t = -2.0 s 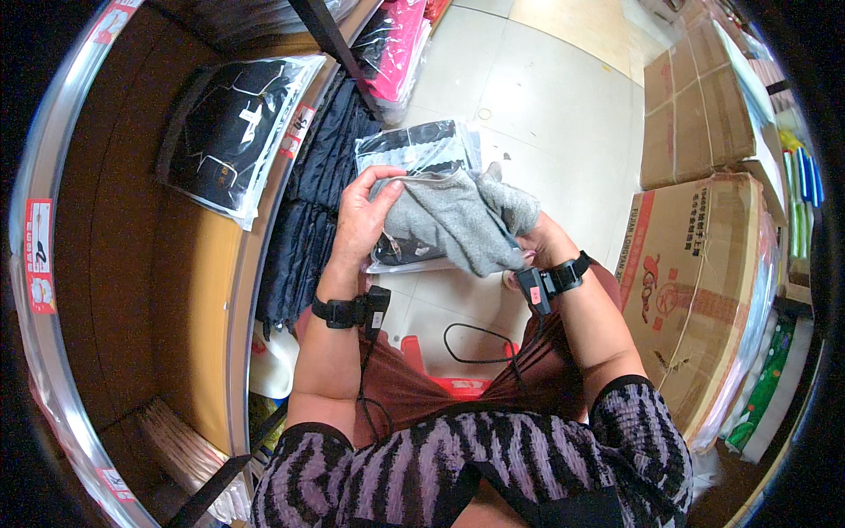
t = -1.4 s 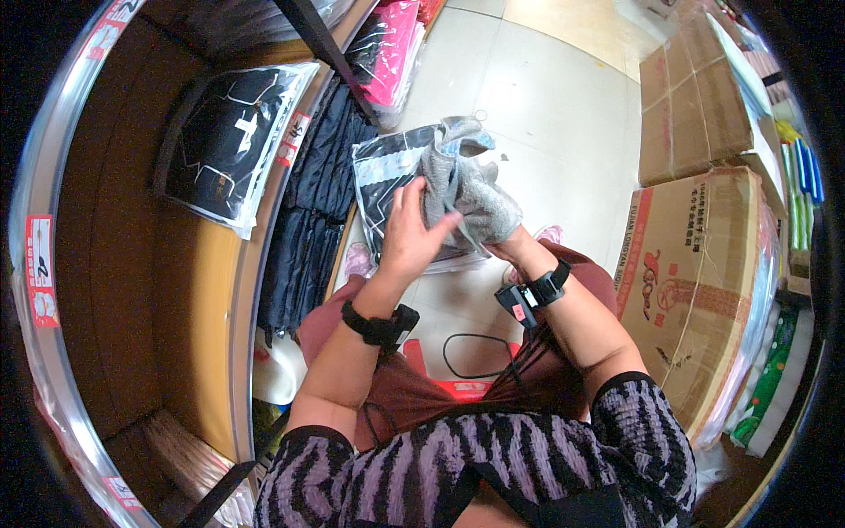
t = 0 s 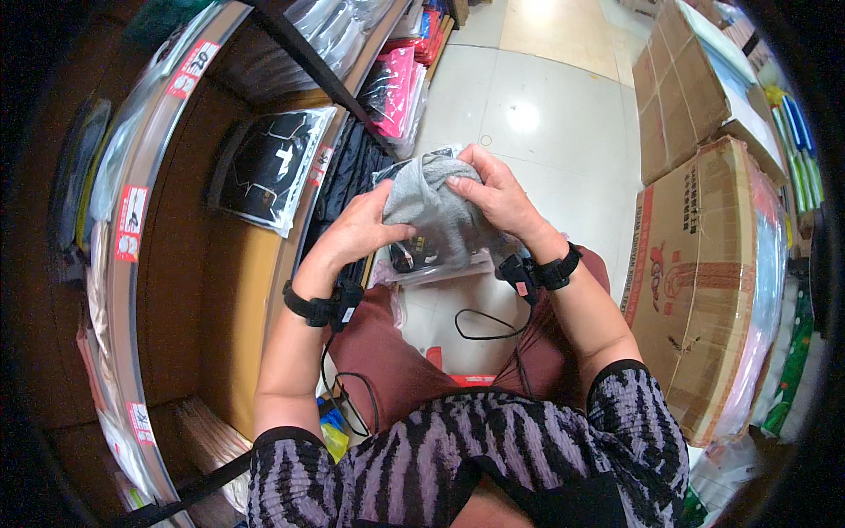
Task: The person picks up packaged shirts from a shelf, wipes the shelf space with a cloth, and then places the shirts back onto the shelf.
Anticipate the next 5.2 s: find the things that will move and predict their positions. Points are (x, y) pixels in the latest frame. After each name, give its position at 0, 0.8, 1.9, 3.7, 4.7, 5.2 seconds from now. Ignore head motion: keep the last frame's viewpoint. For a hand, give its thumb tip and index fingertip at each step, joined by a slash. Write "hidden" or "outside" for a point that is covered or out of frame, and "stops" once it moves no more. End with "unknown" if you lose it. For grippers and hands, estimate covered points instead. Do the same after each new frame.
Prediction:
gray cleaning cloth: (436, 205) (429, 241) (437, 258) (472, 208) (481, 218) (512, 200)
packaged black shirt with white piping: (271, 166) (271, 166) (271, 166) (254, 150) (439, 161) (433, 199)
left hand: (412, 224)/(410, 195) (358, 223)/(390, 218) (387, 260)/(371, 230) (226, 190)/(228, 189) (441, 236)/(441, 221) (388, 187)/(349, 140)
right hand: (453, 179)/(456, 175) (478, 185)/(469, 175) (500, 247)/(489, 211) (481, 178)/(457, 179) (454, 218)/(440, 210) (487, 216)/(477, 193)

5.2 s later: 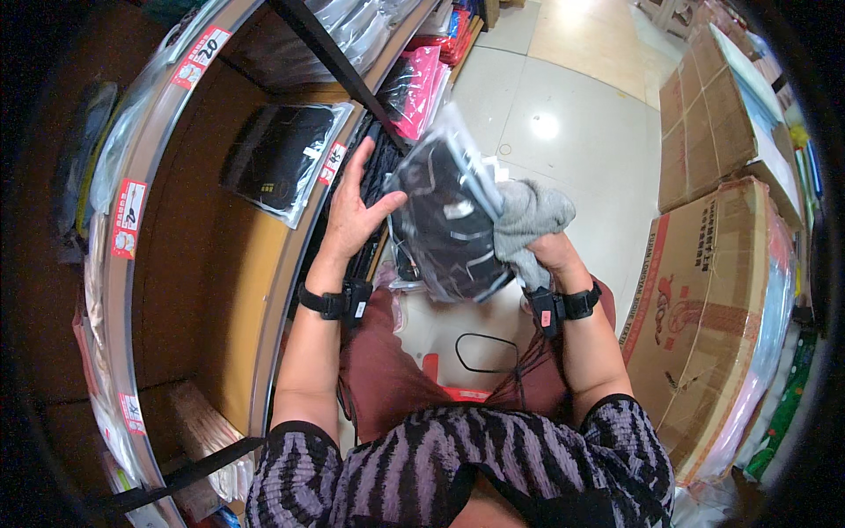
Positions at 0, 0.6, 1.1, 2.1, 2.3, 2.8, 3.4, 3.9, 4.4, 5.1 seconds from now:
gray cleaning cloth: (531, 222) (556, 193) (450, 192) (570, 194) (572, 172) (493, 195) (541, 203) (543, 205) (469, 223) (500, 209)
packaged black shirt with white piping: (449, 211) (455, 219) (445, 270) (478, 187) (458, 183) (431, 173) (445, 190) (447, 188) (424, 162) (424, 187)
left hand: (404, 197)/(367, 142) (404, 212)/(414, 212) (430, 218)/(442, 202) (423, 229)/(434, 219) (410, 213)/(427, 206) (422, 203)/(447, 200) (405, 203)/(426, 200) (390, 207)/(406, 198) (416, 209)/(427, 186) (384, 190)/(422, 182)
right hand: (503, 236)/(495, 210) (553, 188)/(547, 179) (440, 232)/(436, 195) (572, 170)/(554, 165) (575, 172)/(571, 156) (468, 231)/(470, 214) (531, 191)/(516, 190) (532, 199)/(523, 187) (448, 244)/(451, 208) (474, 219)/(478, 198)

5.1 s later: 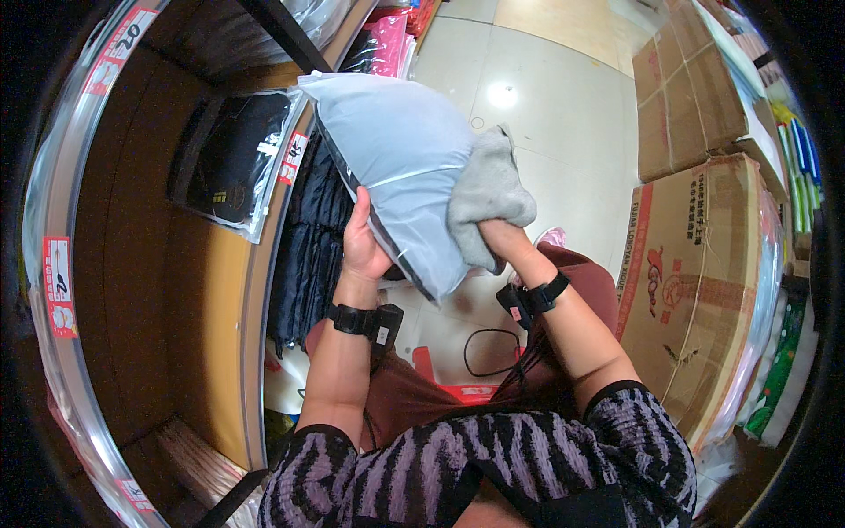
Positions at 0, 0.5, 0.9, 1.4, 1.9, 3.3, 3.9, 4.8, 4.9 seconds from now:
gray cleaning cloth: (490, 195) (534, 177) (537, 178) (495, 159) (551, 175) (513, 185) (520, 173) (499, 184) (495, 187)
packaged black shirt with white piping: (403, 178) (413, 182) (402, 169) (450, 218) (449, 212) (450, 170) (428, 194) (413, 220) (413, 220)
left hand: (357, 187)/(400, 172) (361, 204)/(379, 187) (361, 202)/(359, 177) (434, 241)/(439, 210) (403, 217)/(409, 197) (454, 250)/(443, 183) (369, 213)/(374, 207) (267, 207)/(241, 188) (250, 208)/(233, 190)
right hand: (461, 209)/(463, 184) (525, 168)/(521, 153) (529, 160)/(525, 145) (470, 196)/(474, 164) (538, 172)/(530, 168) (489, 188)/(479, 177) (496, 176)/(483, 173) (515, 160)/(492, 152) (510, 161)/(486, 155)

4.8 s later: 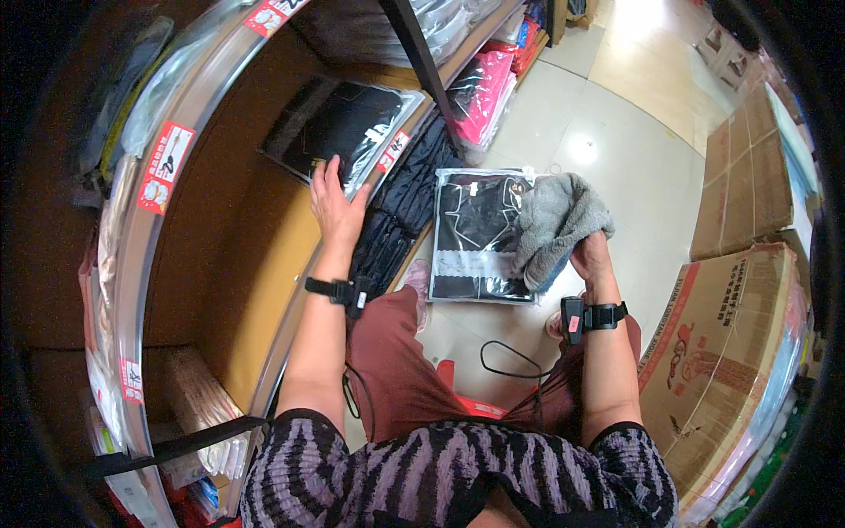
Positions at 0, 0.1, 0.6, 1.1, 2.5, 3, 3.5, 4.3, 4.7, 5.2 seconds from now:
gray cleaning cloth: (561, 224) (557, 226) (503, 247) (553, 232) (595, 229) (615, 226) (487, 242) (601, 222) (529, 230) (543, 259)
packaged black shirt with gold label: (343, 132) (343, 132) (408, 177) (463, 213) (493, 222) (513, 246) (482, 230) (515, 221) (474, 209) (480, 203)
left hand: (359, 187)/(341, 163) (342, 183)/(331, 163) (417, 270)/(420, 248) (465, 250)/(457, 205) (471, 210)/(466, 186) (485, 262)/(487, 225) (475, 226)/(486, 214) (461, 233)/(476, 230) (464, 222)/(475, 211) (459, 215)/(480, 206)
right hand: (578, 206)/(561, 195) (574, 206)/(555, 196) (516, 225)/(498, 215) (524, 240)/(532, 211) (573, 233)/(585, 208) (614, 208)/(602, 197) (496, 246)/(510, 209) (589, 211)/(584, 201) (509, 264)/(508, 228) (537, 236)/(517, 238)

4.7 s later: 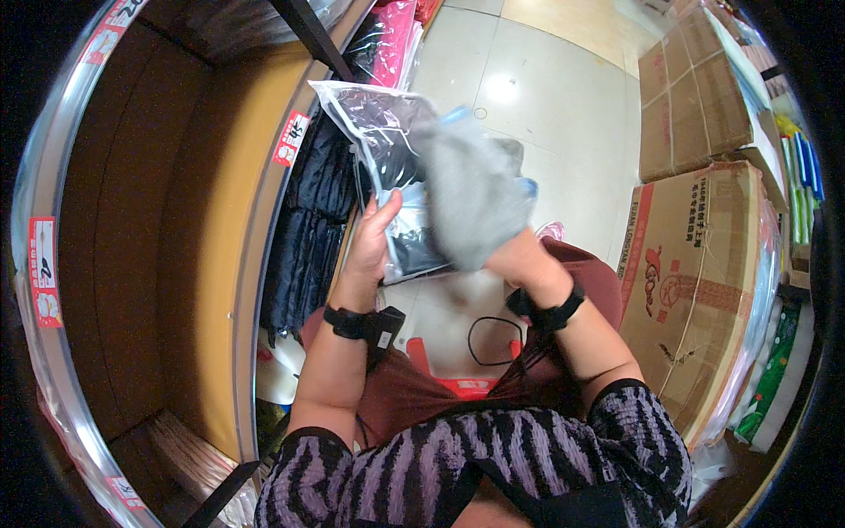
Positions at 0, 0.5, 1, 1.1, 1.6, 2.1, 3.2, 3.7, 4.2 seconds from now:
gray cleaning cloth: (473, 189) (493, 215) (546, 154) (527, 165) (435, 214) (502, 202) (491, 162) (539, 180) (517, 194)
packaged black shirt with gold label: (403, 178) (408, 170) (472, 182) (481, 172) (389, 170) (406, 177) (452, 243) (443, 228) (396, 181)
left hand: (395, 197)/(404, 180) (387, 191)/(409, 175) (417, 203)/(383, 171) (419, 201)/(411, 170) (362, 186)/(401, 172) (334, 191)/(377, 172) (443, 255)/(450, 222) (418, 255)/(424, 225) (349, 199)/(347, 174)
right hand: (458, 233)/(448, 192) (482, 191)/(459, 197) (528, 167)/(524, 146) (496, 193)/(496, 158) (429, 255)/(414, 228) (488, 191)/(476, 187) (469, 184)/(467, 152) (524, 164)/(514, 163) (505, 177)/(497, 167)

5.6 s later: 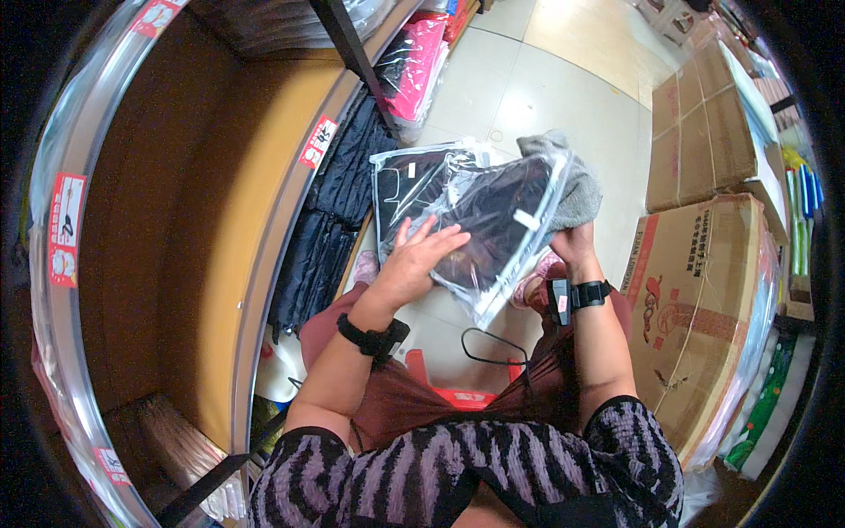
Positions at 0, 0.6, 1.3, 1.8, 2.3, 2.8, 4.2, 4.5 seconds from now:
gray cleaning cloth: (570, 185) (542, 209) (535, 198) (434, 233) (187, 289) (216, 274) (259, 82) (287, 85)
packaged black shirt with gold label: (486, 231) (455, 244) (429, 218) stops
left hand: (443, 268)/(465, 235) (412, 265)/(408, 233) (434, 255)/(405, 215) (391, 254)/(395, 232) (166, 315)/(158, 300) (229, 276)/(209, 278) (275, 58)/(272, 59) (304, 83)/(301, 85)
right hand: (580, 188)/(554, 177) (544, 200)/(531, 200) (546, 192)/(527, 182) (445, 266)/(426, 236) (463, 235)/(455, 215) (466, 264)/(462, 251) (502, 286)/(498, 267) (492, 283)/(489, 261)

